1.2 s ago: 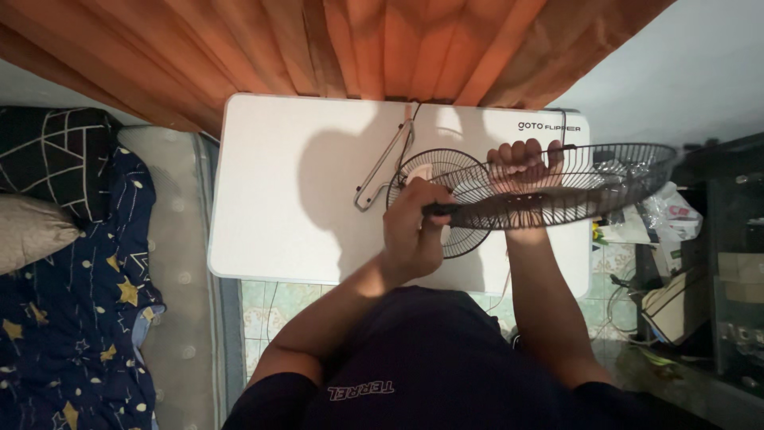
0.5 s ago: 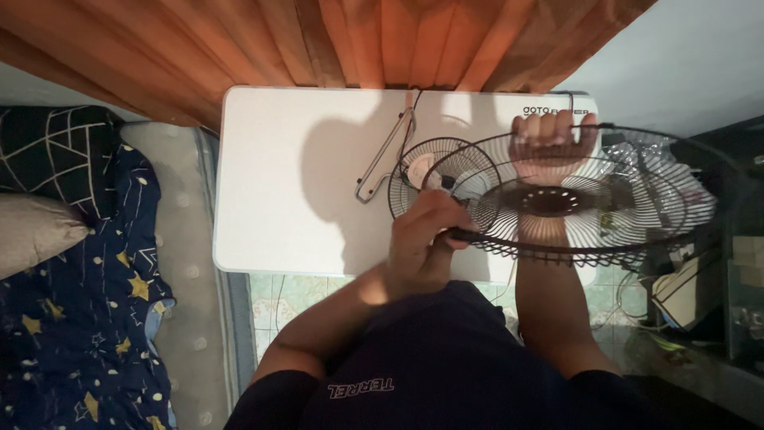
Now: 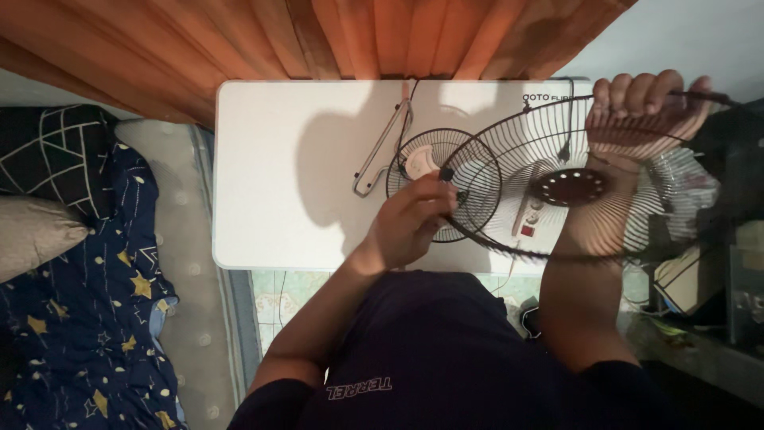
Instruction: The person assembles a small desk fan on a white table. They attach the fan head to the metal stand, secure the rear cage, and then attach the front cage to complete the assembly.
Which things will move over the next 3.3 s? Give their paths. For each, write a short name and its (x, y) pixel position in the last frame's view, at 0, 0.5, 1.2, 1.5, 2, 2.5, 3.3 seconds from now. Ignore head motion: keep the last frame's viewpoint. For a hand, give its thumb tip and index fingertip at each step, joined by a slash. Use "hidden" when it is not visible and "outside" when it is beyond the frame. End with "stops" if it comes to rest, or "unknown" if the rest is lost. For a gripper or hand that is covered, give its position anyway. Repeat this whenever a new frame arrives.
black wire front fan cage: (591, 182) (460, 117) (335, 144) (310, 150) (306, 157) (304, 167) (304, 167)
left hand: (449, 217)/(450, 208) (369, 168)/(377, 163) (286, 183)/(299, 187) (290, 198)/(279, 188) (277, 186)/(280, 202) (266, 189)/(258, 188) (467, 201)/(465, 198)
right hand: (712, 87)/(650, 114) (567, 82)/(558, 120) (369, 115)/(373, 108) (329, 117)/(338, 106) (327, 128)/(335, 112) (334, 129)/(339, 129) (495, 230)/(494, 230)

